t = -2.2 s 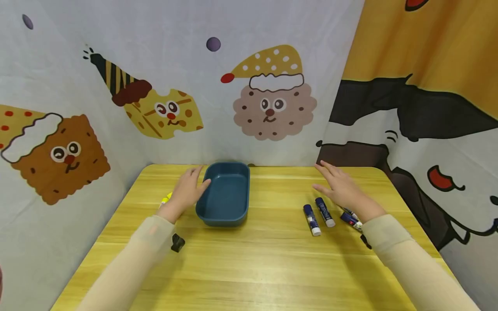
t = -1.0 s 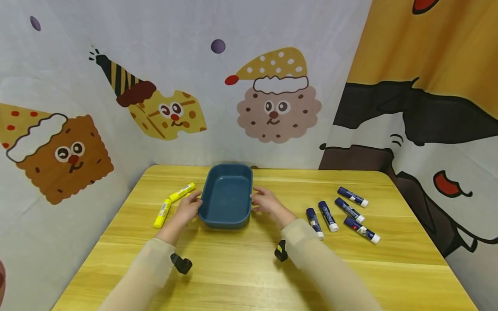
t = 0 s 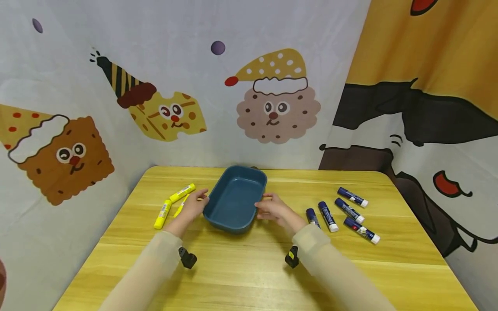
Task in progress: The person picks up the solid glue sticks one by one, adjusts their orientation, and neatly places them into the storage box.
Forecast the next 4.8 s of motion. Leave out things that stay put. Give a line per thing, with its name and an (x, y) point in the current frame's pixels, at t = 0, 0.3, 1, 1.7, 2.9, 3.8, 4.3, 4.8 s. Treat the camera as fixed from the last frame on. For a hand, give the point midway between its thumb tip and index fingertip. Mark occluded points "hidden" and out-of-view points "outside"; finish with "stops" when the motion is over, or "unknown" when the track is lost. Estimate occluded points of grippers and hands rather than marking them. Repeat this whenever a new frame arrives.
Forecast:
teal storage box: (236, 199) (235, 199) (235, 200) (246, 201) (260, 204) (265, 205) stops
left hand: (208, 195) (203, 204) (206, 211) (211, 198) (222, 202) (229, 197) (200, 193) (190, 198)
right hand: (261, 199) (271, 177) (263, 170) (283, 189) (297, 192) (303, 198) stops

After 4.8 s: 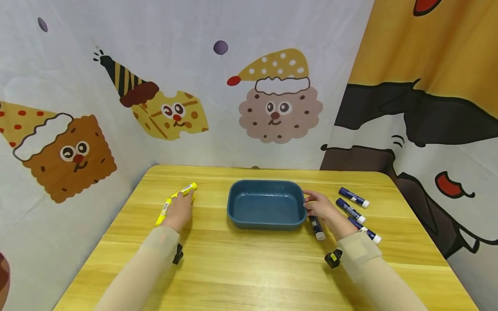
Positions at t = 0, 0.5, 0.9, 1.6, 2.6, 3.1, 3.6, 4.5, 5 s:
yellow glue stick: hidden hidden (208, 192) (243, 190) (286, 204) (294, 207) stops
left hand: (192, 197) (193, 194) (210, 184) (247, 182) (290, 195) (298, 200) (298, 203) (256, 178) (200, 182)

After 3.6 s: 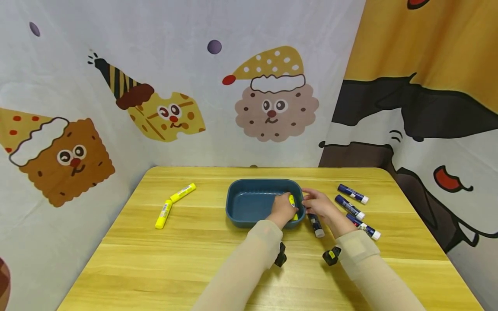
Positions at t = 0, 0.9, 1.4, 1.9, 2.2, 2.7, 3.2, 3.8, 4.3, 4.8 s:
yellow glue stick: (163, 214) (163, 214) (163, 214) (167, 209) (168, 207) (167, 208) (172, 195) (216, 183) (244, 190) (271, 202)
left hand: (296, 201) (254, 177) (198, 183) (172, 200) (168, 206) (163, 207) (174, 192) (218, 178) (249, 184) (276, 196)

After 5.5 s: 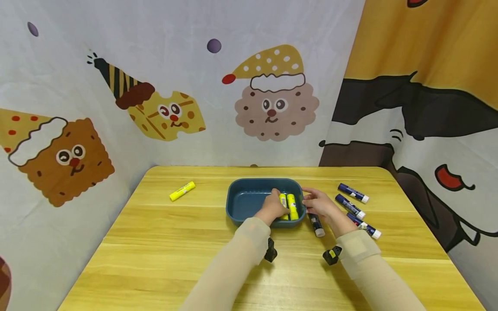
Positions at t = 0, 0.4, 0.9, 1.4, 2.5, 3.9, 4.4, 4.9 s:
yellow glue stick: (182, 191) (182, 191) (182, 191) (182, 191) (192, 189) (214, 182) (231, 187) (250, 194)
left hand: (287, 203) (286, 201) (268, 183) (200, 173) (191, 189) (214, 176) (232, 179) (254, 186)

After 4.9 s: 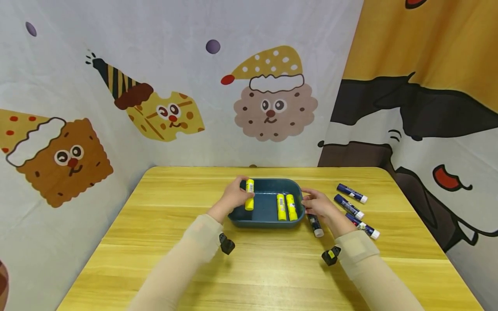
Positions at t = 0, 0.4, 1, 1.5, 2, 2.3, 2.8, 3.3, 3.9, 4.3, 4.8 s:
yellow glue stick: (249, 194) (266, 202) (272, 207) (277, 207) stops
left hand: (253, 186) (271, 195) (276, 201) (281, 201) (274, 201) (273, 198) (247, 181) (226, 189) (227, 194) stops
right hand: (303, 195) (303, 195) (303, 195) (304, 195) (303, 195) (303, 195) (319, 182) (340, 177) (357, 211) (364, 225) (361, 228)

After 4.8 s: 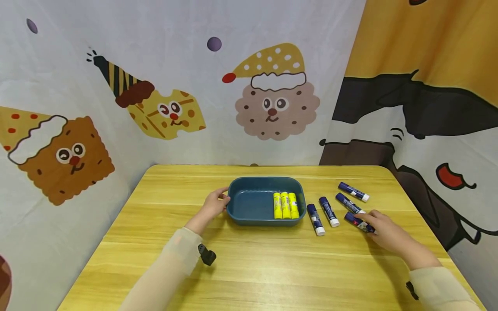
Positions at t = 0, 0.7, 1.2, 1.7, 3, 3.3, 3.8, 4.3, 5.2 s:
navy glue stick with white end: (362, 225) (356, 226) (349, 227) (349, 224) (303, 194) (282, 197) hidden hidden (269, 206)
right hand: (363, 226) (352, 225) (350, 229) (351, 225) (301, 183) (278, 188) (264, 194) stops

